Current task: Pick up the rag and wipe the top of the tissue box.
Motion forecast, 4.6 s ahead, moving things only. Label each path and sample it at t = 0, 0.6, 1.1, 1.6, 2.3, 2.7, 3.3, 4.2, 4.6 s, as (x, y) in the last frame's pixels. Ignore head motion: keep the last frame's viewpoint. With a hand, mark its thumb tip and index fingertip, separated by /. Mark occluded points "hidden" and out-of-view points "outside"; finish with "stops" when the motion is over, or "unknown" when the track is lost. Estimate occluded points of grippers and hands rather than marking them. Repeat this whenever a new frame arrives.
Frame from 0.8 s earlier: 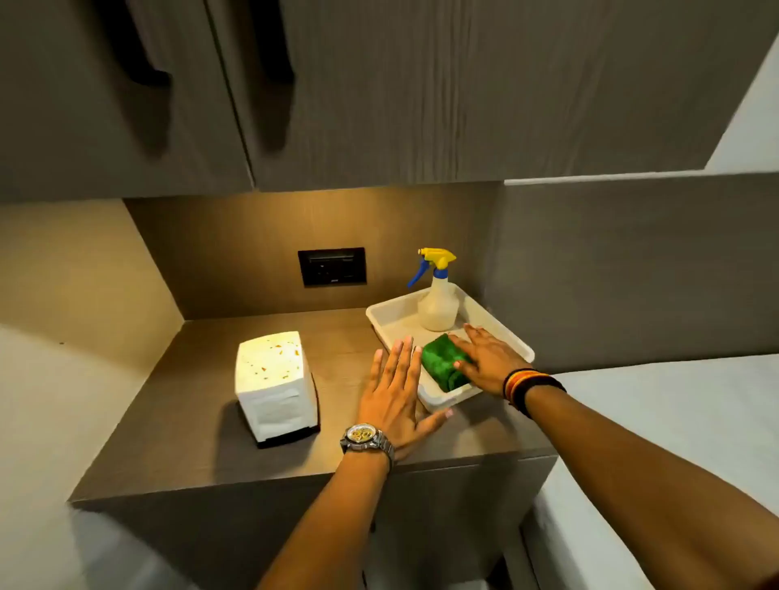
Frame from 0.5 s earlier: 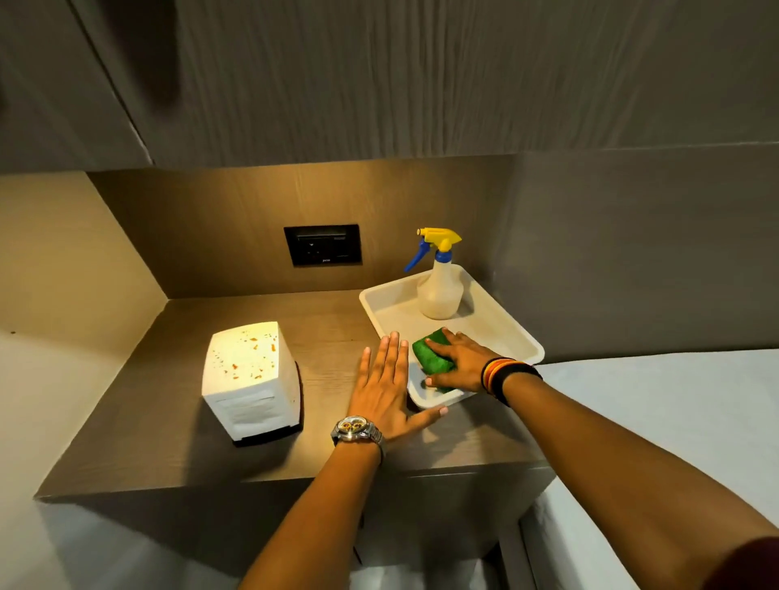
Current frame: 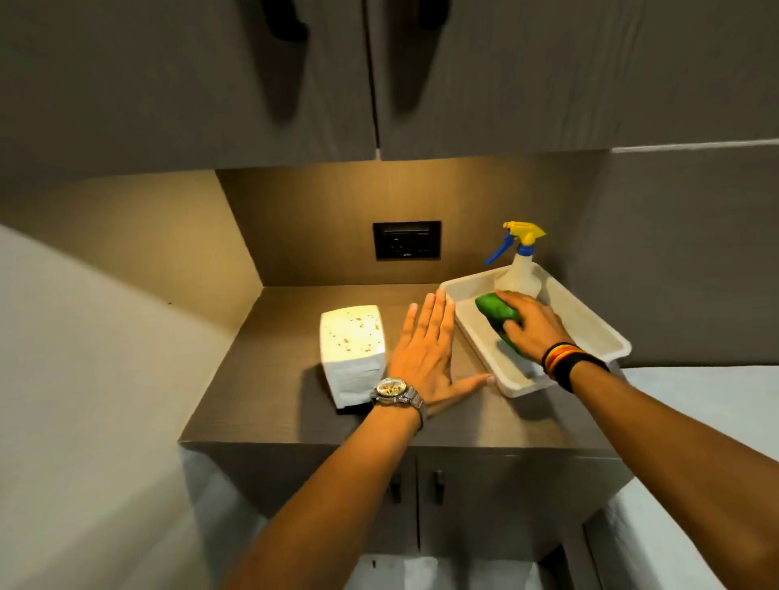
green rag: (497, 313) (320, 341) (320, 340) (317, 346) (338, 344) (344, 327) (341, 317) (349, 342) (355, 337)
left hand: (491, 374)/(447, 299) (364, 389)/(312, 320) (372, 371)/(329, 322) (367, 374)/(321, 336) (395, 363)/(323, 334) (398, 367)/(330, 331) (398, 367)/(332, 331) (396, 369)/(333, 329) (393, 375)/(337, 328)
right hand: (510, 324)/(498, 296) (360, 367)/(344, 323) (360, 365)/(342, 322) (367, 365)/(343, 324) (396, 354)/(358, 319) (388, 338)/(364, 305) (384, 322)/(357, 303) (405, 347)/(366, 333) (405, 340)/(371, 320)

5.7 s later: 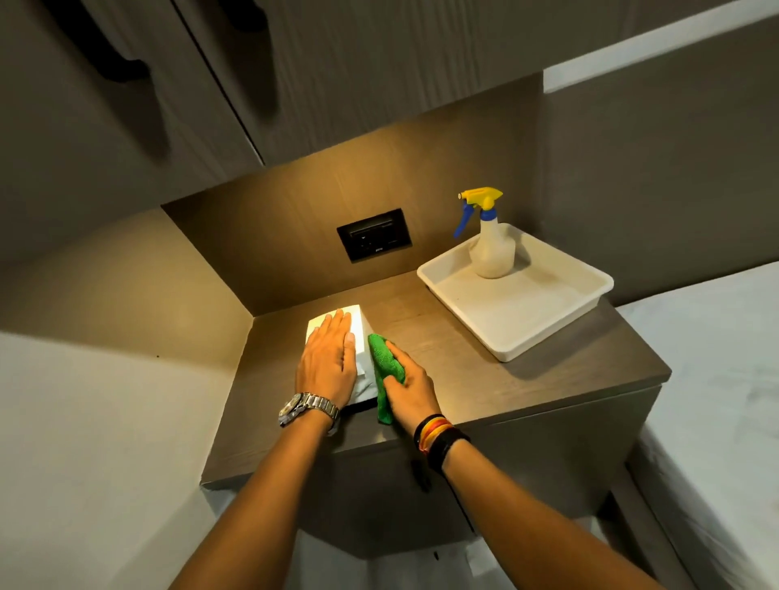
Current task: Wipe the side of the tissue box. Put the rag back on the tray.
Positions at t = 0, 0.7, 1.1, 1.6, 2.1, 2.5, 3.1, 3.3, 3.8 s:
green rag: (386, 371) (384, 353) (373, 354) (378, 343) (378, 348) (376, 361) (365, 339) (369, 356) (423, 313)
right hand: (390, 382)/(383, 340) (389, 353)/(376, 324) (384, 373)/(371, 334) (383, 360)/(376, 323) (368, 372)/(386, 329) (380, 397)/(388, 341) (373, 378)/(374, 319) (374, 393)/(384, 333) (437, 340)/(424, 287)

